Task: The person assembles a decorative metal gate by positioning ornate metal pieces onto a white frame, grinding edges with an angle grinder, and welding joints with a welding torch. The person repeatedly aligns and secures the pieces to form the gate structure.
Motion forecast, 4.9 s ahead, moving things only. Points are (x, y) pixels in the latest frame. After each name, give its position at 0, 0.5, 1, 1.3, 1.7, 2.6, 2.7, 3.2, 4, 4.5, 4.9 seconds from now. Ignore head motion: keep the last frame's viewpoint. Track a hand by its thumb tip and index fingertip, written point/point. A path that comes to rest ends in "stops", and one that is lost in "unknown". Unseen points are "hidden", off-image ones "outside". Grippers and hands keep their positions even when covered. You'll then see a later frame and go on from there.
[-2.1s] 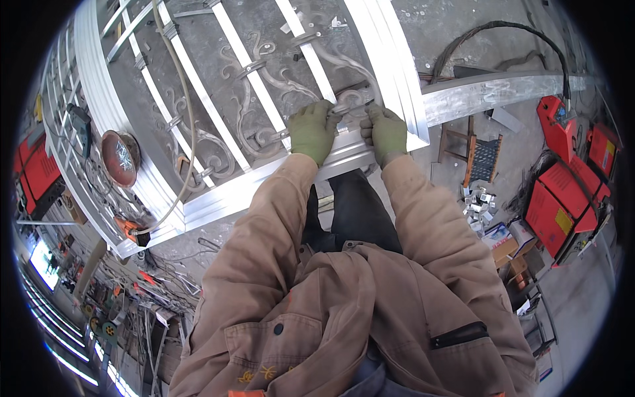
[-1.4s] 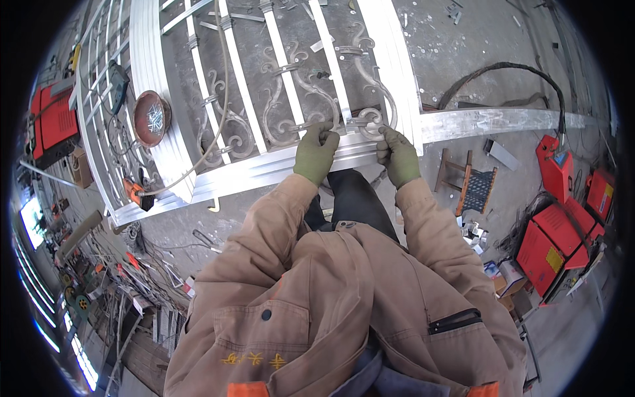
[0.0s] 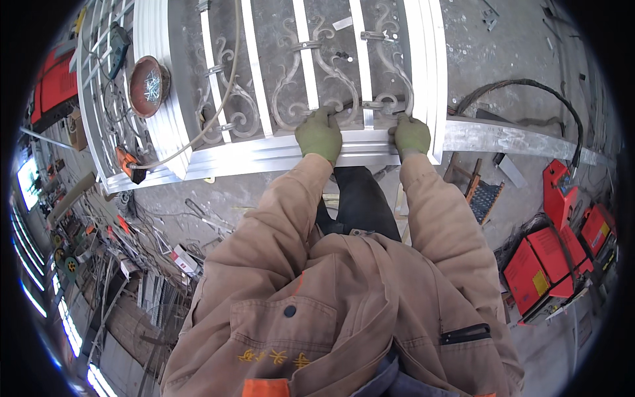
left hand: (332, 116)/(331, 111) (330, 128)/(329, 122) (335, 129)/(334, 122) (331, 129)/(329, 123) (329, 130)/(328, 124) (328, 149)/(327, 141) (329, 154)/(328, 145) (330, 161)/(331, 146) (365, 113)/(363, 97) (364, 111)/(362, 103) (365, 112)/(362, 103)

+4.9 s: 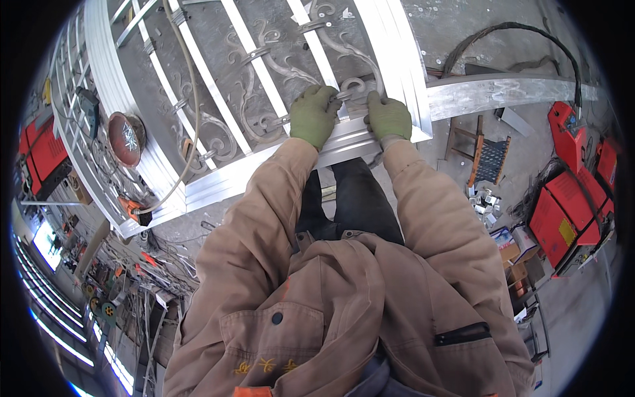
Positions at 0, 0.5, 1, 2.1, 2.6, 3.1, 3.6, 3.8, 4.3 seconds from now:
ornate gray metal scroll piece: (346, 51) (346, 49) (347, 49) (346, 51) (348, 51) (345, 51) (287, 59) (226, 103) (188, 261)
left hand: (339, 103)/(333, 93) (337, 107)/(331, 95) (342, 106)/(335, 97) (345, 106)/(340, 96) (347, 104)/(340, 94) (345, 101)/(335, 92) (328, 121)/(313, 109) (288, 154)/(273, 140) (218, 276)/(216, 256)
right hand: (373, 93)/(369, 112) (373, 94)/(381, 108) (375, 94)/(385, 111) (378, 85)/(421, 55) (383, 85)/(425, 60) (374, 90)/(369, 106) (343, 128)/(350, 123) (295, 176)/(307, 161) (224, 284)/(236, 276)

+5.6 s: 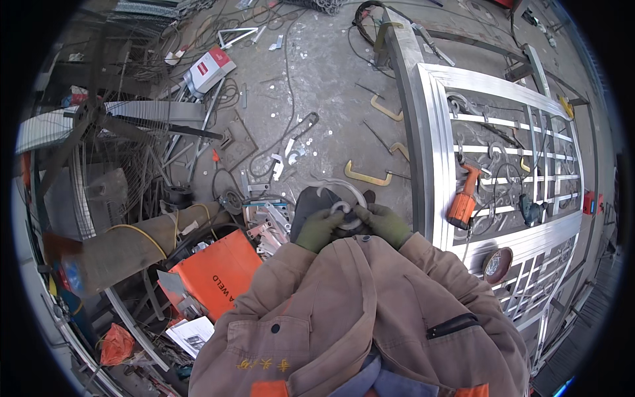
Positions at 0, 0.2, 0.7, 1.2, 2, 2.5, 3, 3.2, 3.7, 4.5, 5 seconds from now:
ornate gray metal scroll piece: (329, 186) (307, 153) (281, 87) (291, 76) outside outside outside outside outside outside outside
red and black angle grinder: hidden hidden hidden (366, 11) (366, 11) (366, 11) (366, 11) (366, 11) (369, 14) outside (335, 19)
left hand: (341, 209)/(346, 212) (317, 179)/(319, 185) (280, 107)/(279, 113) (291, 96)/(289, 103) outside outside outside outside/(294, 0) outside outside outside
right hand: (358, 205)/(353, 214) (361, 171)/(355, 182) (398, 181)/(397, 192) (386, 176)/(384, 188) (376, 19)/(378, 27) outside outside outside/(350, 8) (361, 13)/(368, 20) outside (332, 19)/(339, 33)

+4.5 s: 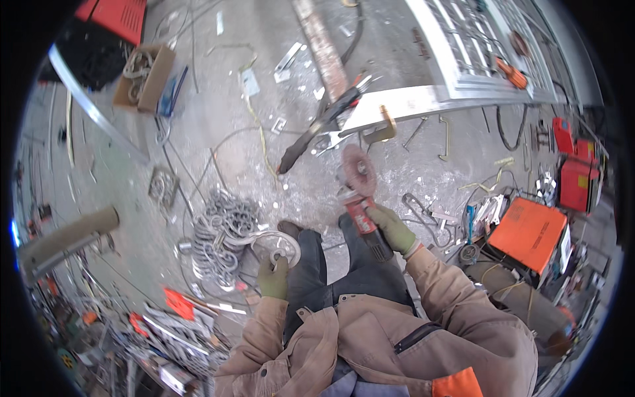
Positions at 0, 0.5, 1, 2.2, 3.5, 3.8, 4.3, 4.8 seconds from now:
ornate gray metal scroll piece: (256, 238) (384, 140) (415, 100) stops
red and black angle grinder: (360, 211) (486, 201) (484, 209) (458, 175) (452, 168) (453, 167) (443, 160) (440, 158)
left hand: (281, 258)/(281, 258) (391, 181)/(377, 169) (414, 122)/(401, 115) (426, 201)/(421, 188) (426, 179)/(425, 166) (423, 183)/(423, 173) (404, 139)/(411, 111) (402, 138)/(410, 112)
right hand: (368, 210)/(358, 211) (478, 205)/(466, 193) (482, 212)/(465, 204) (451, 170)/(444, 173) (446, 162)/(438, 166) (444, 162)/(438, 168) (429, 165)/(431, 170) (426, 164)/(430, 170)

